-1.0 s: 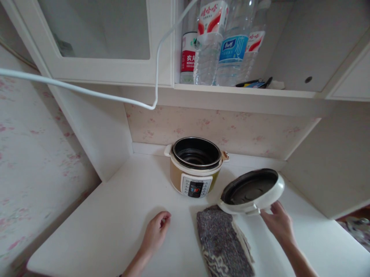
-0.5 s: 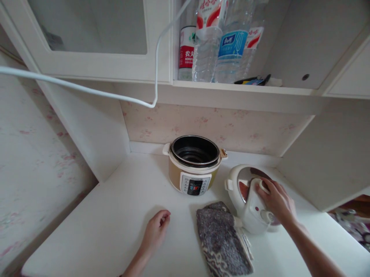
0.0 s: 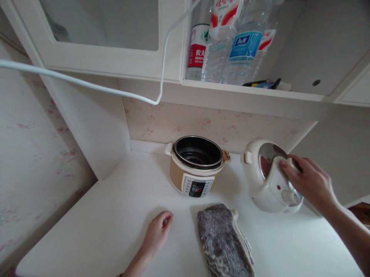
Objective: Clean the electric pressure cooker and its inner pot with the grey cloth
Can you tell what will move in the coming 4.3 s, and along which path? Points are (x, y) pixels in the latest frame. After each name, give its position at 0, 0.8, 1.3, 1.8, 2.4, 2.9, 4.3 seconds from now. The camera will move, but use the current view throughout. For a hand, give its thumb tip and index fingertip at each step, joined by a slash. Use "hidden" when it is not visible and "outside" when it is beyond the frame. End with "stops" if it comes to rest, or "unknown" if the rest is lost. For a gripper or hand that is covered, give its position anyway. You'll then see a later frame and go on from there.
white and brown cooker lid: (272, 175) (203, 150) (201, 150) stops
right hand: (282, 163)/(283, 156) (200, 131)/(203, 131) unknown

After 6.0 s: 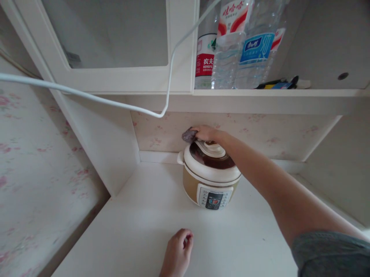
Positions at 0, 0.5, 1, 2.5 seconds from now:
grey cloth: (192, 135) (217, 136) (234, 153) (185, 156)
left hand: (191, 237)/(194, 239) (192, 236)/(194, 240) (193, 239)/(197, 243) (189, 158)/(184, 149)
right hand: (197, 136)/(190, 134) (218, 140)/(214, 134) (239, 168)/(235, 156) (246, 182)/(242, 177)

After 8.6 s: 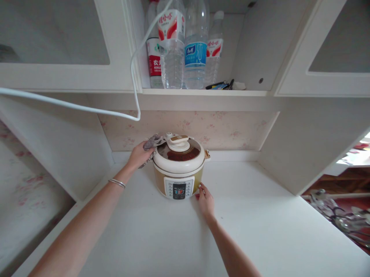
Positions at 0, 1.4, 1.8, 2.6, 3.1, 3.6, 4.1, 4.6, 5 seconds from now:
white and brown cooker lid: (179, 151) (179, 151) (179, 151) (205, 149) (232, 150) (239, 152) stops
gold and white electric pressure cooker: (179, 175) (179, 175) (179, 175) (204, 172) (230, 171) (236, 173) stops
grey cloth: (151, 145) (267, 228) stops
left hand: (155, 148)/(153, 144) (147, 179)/(148, 175) (157, 172)/(156, 165) (187, 174)/(180, 166) (213, 180)/(208, 166) (205, 196)/(204, 187) (174, 219)/(178, 222) stops
right hand: (201, 188)/(199, 183) (285, 225)/(298, 223) (226, 253)/(225, 234) (209, 249)/(209, 229) (210, 249)/(209, 228) (216, 241)/(215, 228) (177, 220)/(175, 222) (177, 227)/(174, 230) (177, 228)/(174, 230)

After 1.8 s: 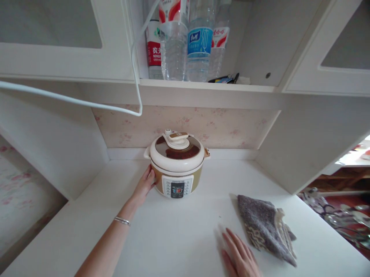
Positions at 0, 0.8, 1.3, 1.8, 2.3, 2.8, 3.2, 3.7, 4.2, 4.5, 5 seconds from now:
white and brown cooker lid: (177, 149) (205, 147) (233, 148) (240, 150) stops
gold and white electric pressure cooker: (177, 174) (203, 170) (230, 169) (235, 171) stops
left hand: (155, 169)/(153, 162) (186, 172)/(178, 163) (212, 178)/(208, 164) (204, 195)/(203, 185) (172, 218)/(175, 221) stops
right hand: (225, 252)/(224, 233) (207, 247)/(207, 227) (207, 247)/(207, 226) (214, 240)/(213, 226) (175, 219)/(172, 220) (175, 226)/(172, 229) stops

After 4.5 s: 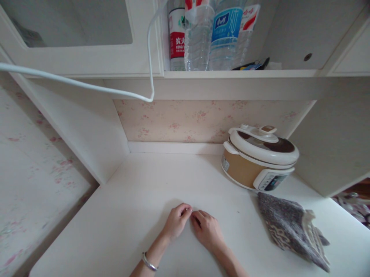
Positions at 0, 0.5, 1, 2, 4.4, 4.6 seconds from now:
white and brown cooker lid: (264, 145) (264, 145) (264, 145) (264, 145) (253, 148) (252, 149)
gold and white electric pressure cooker: (258, 167) (258, 167) (258, 167) (258, 167) (247, 169) (246, 170)
left hand: (192, 208)/(194, 212) (192, 208)/(194, 212) (192, 208)/(194, 212) (192, 208)/(194, 212) (196, 213)/(198, 218) (196, 214)/(198, 219)
right hand: (195, 217)/(191, 219) (195, 217)/(192, 219) (195, 217)/(192, 220) (195, 217)/(191, 220) (286, 167)/(288, 162) (302, 167)/(298, 167)

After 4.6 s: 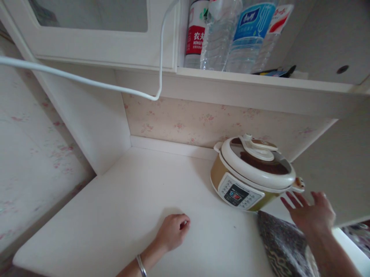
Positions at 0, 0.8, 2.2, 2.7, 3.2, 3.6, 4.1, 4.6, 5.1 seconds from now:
white and brown cooker lid: (258, 162) (245, 162) (151, 143) (148, 136) (147, 135) (145, 136) (143, 136) stops
gold and white electric pressure cooker: (249, 184) (237, 185) (151, 166) (148, 157) (147, 157) (145, 157) stops
grey cloth: (284, 246) (284, 246) (284, 246) (284, 246) (254, 252) (226, 257) (194, 243) stops
left hand: (189, 223)/(191, 228) (190, 224)/(191, 230) (152, 189)/(165, 180) (147, 180)/(162, 172) (144, 181)/(159, 173) (149, 183)/(161, 176) (149, 178)/(164, 173) (157, 178)/(166, 173) (169, 158)/(176, 150)
right hand: (312, 191)/(308, 189) (281, 186)/(282, 177) (182, 148)/(181, 146) (216, 193)/(213, 187) unknown

